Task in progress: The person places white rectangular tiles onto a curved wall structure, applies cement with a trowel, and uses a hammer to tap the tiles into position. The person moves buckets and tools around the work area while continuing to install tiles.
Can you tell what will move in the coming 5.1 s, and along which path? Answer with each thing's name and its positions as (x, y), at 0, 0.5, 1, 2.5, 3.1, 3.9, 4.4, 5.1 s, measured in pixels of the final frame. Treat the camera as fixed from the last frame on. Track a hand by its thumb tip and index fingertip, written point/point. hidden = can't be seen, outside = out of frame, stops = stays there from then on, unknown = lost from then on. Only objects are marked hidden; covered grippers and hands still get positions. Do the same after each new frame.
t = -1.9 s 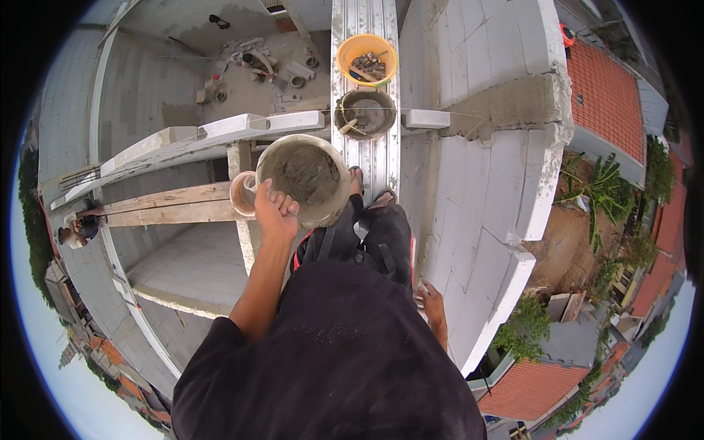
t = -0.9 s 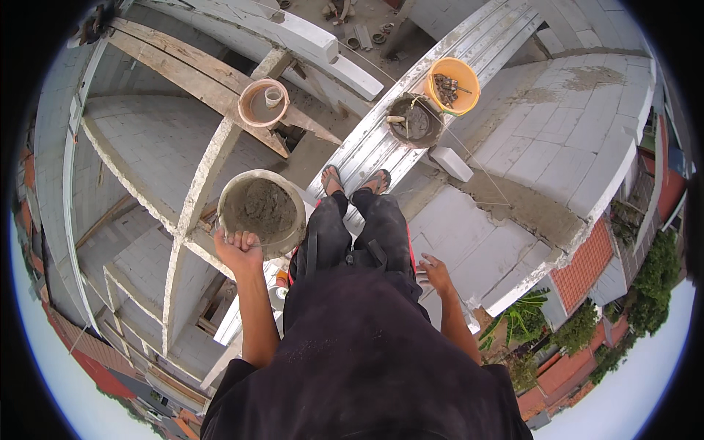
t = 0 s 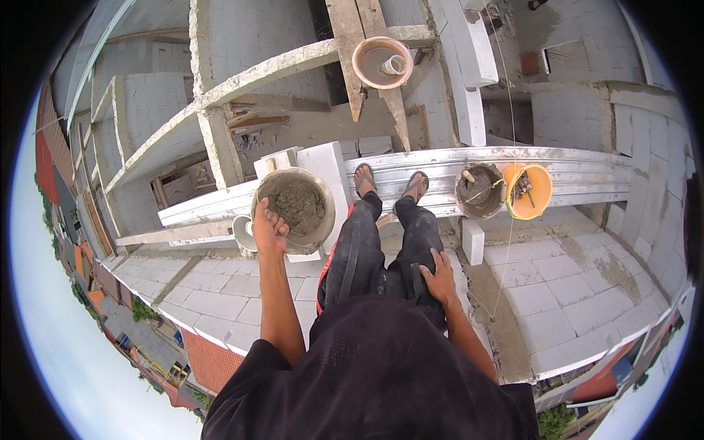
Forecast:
grey bucket of mortar: (294, 209) (315, 180) (306, 179) (287, 181) (314, 178) stops
orange bucket with tools: (528, 190) (528, 190) (525, 195) (544, 194) (530, 151) (533, 145) (487, 106) (312, 65)
left hand: (265, 198)/(265, 216) (290, 175)/(292, 184) (272, 178)/(275, 189) (261, 180)/(251, 189) (283, 172)/(263, 178) (491, 143)/(494, 137) (428, 135)/(429, 128) (249, 206)/(248, 188)
right hand: (421, 267)/(435, 247) (440, 240)/(457, 228) (509, 219)/(513, 219) (571, 203)/(566, 205) (561, 194)/(565, 186) (570, 190)/(579, 185) (511, 147)/(516, 140) (349, 122)/(349, 101)

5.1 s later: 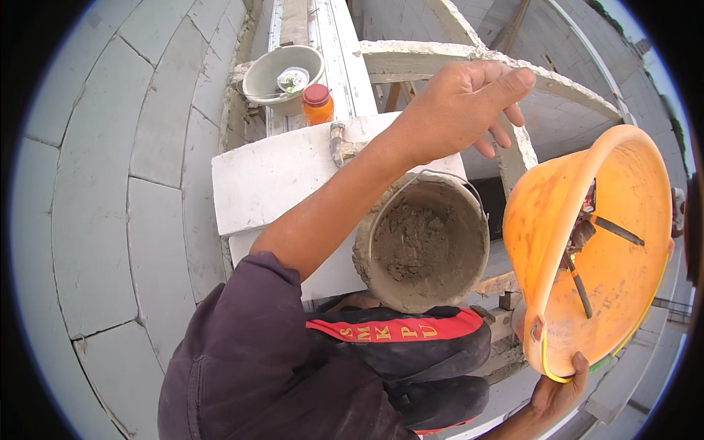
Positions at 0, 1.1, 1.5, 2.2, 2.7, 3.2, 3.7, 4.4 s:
grey bucket of mortar: (422, 242) (422, 242) (422, 242) (422, 242) (422, 242) (422, 242) (445, 264) (532, 433)
orange bucket with tools: (592, 251) (369, 55) (360, 45) (354, 36) (382, 49) stops
left hand: (537, 88)/(523, 99) (351, 66)/(347, 72) (343, 54)/(353, 51) (329, 28)/(313, 55) (443, 53)/(436, 53) (421, 128)/(411, 120) (474, 114)/(448, 103) (631, 324)/(622, 303)
right hand: (580, 356)/(584, 337) (586, 311)/(580, 302) (571, 332)/(567, 327) (548, 392)/(544, 387) (529, 376)/(530, 367) outside outside outside

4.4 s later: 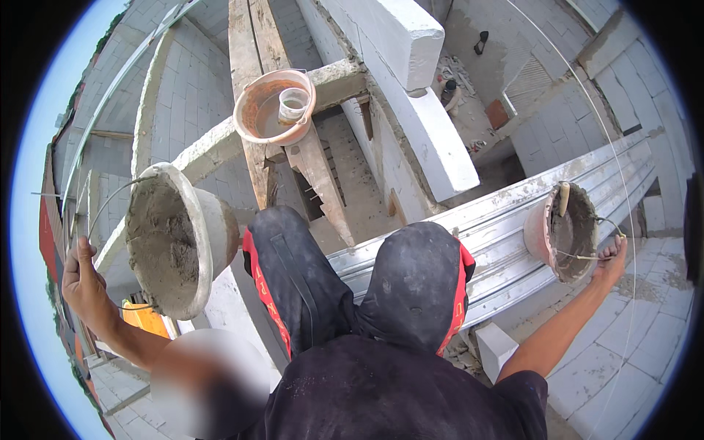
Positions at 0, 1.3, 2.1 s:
grey bucket of mortar: (178, 240) (276, 193) (475, 277)
left hand: (79, 243)/(87, 251) (234, 282)/(242, 244) (236, 402)/(233, 365)
right hand: (621, 235)/(613, 234) (287, 259)/(297, 263) (470, 278)/(473, 289)

